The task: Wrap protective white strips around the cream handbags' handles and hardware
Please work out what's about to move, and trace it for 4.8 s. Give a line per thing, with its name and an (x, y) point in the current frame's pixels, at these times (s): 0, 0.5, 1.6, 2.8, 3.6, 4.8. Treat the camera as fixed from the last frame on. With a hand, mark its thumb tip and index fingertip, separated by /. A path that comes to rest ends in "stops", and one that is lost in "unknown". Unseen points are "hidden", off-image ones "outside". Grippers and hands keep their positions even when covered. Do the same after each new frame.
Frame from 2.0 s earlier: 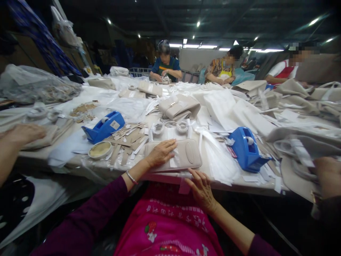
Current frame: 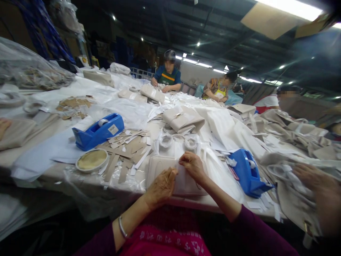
cream handbag with wrapped handles: (176, 174) (177, 174) (187, 171) (182, 175) (182, 171) (181, 170)
long translucent white strip: (181, 173) (181, 168) (193, 170) (182, 172) (182, 165) (184, 169)
left hand: (173, 182)/(180, 175) (179, 184)/(183, 173) (181, 183)/(188, 174) (180, 184)/(184, 174) (177, 183)/(185, 173) (181, 161)/(182, 153)

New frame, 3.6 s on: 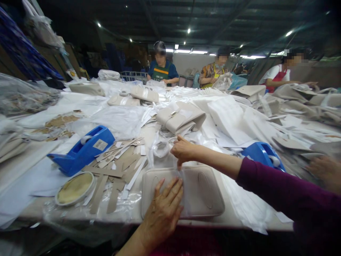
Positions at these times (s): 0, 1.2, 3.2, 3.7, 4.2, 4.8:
cream handbag with wrapped handles: (182, 190) (181, 188) hidden hidden (174, 187) (174, 187)
small brown hang tag: hidden hidden hidden (35, 115) (92, 100) (188, 115)
left hand: (178, 206)/(187, 190) (180, 175)/(180, 164) (54, 126)/(52, 130) (27, 106)/(28, 107) (87, 76)/(81, 75) (189, 98)/(181, 98)
right hand: (177, 164)/(177, 156) (195, 160)/(201, 148) unknown

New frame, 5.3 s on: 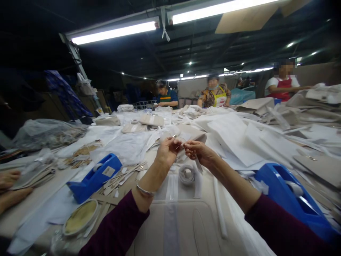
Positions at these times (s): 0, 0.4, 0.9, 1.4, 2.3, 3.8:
small brown hang tag: (198, 164) (188, 152) hidden hidden (176, 156) (181, 145)
left hand: (176, 139)/(172, 139) (176, 168)/(178, 169) (177, 168)/(176, 169) (173, 166)/(175, 168) (171, 155)/(166, 153) (177, 163)/(179, 162)
right hand: (185, 146)/(186, 146) (186, 154)/(188, 153) (181, 168)/(181, 168) (180, 164)/(179, 164) (178, 158)/(181, 158) (182, 150)/(181, 153)

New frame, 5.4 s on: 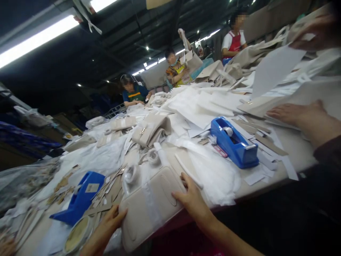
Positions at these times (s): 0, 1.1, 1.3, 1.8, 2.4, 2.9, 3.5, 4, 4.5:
cream handbag with wrapped handles: (151, 205) (152, 176) (153, 177) (158, 174) (152, 186) (162, 174) (164, 167) (162, 171) (164, 171)
long translucent white strip: (151, 206) hidden hidden hidden (144, 189) (156, 176) (157, 167) (157, 172) (159, 173)
white foam padding strip: hidden hidden hidden (174, 126) (178, 132) (207, 185) (199, 189) (194, 182) (184, 175)
right hand: (174, 192)/(181, 174) (168, 182)/(171, 174) (168, 181)/(170, 174) (174, 132)/(174, 126) (185, 140)/(179, 129) (183, 158)/(185, 159) (175, 166)/(176, 166) (176, 166)/(173, 167) (189, 179)/(188, 178)

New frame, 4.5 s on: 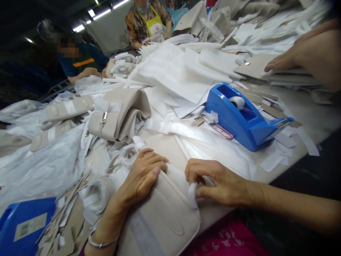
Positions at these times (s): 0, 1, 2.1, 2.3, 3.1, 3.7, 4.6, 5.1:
cream handbag with wrapped handles: (155, 217) (151, 219) (151, 231) (146, 237) (140, 250) (150, 252) (141, 229) (159, 183)
long translucent white strip: (142, 233) (137, 229) (138, 241) (138, 243) (140, 250) outside hidden hidden
left hand: (159, 169)/(167, 175) (161, 172)/(164, 178) (168, 174)/(166, 184) (167, 175)/(168, 180) unknown
right hand: (196, 193)/(196, 192) (178, 189)/(173, 183) (189, 190)/(184, 197) (155, 190)/(145, 170) (152, 199)/(156, 160) (103, 232)/(106, 230) (107, 230)/(121, 221) (113, 230)/(124, 212)

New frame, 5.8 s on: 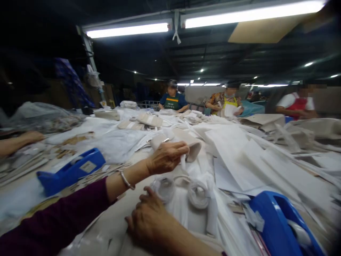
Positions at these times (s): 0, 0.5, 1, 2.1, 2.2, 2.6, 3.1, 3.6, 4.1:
cream handbag with wrapped handles: (163, 245) outside outside (125, 254) outside outside outside outside outside
white foam padding strip: (184, 162) (110, 234) (114, 247) (127, 249) (130, 251) (106, 252) (122, 237) (127, 217) hidden
left hand: (181, 156)/(188, 157) (107, 230)/(116, 211) (119, 226)/(126, 194) (134, 228)/(146, 197) (137, 228)/(149, 197) outside/(113, 249) outside (117, 247)/outside (139, 239)/(140, 209)
right hand: (128, 221)/(136, 217) (128, 217)/(135, 227) (130, 215)/(130, 224) (134, 212)/(133, 222) (133, 212)/(132, 222) (127, 218)/(132, 228) (128, 226)/(123, 227) (126, 228)/(121, 231) (151, 177)/(145, 173)

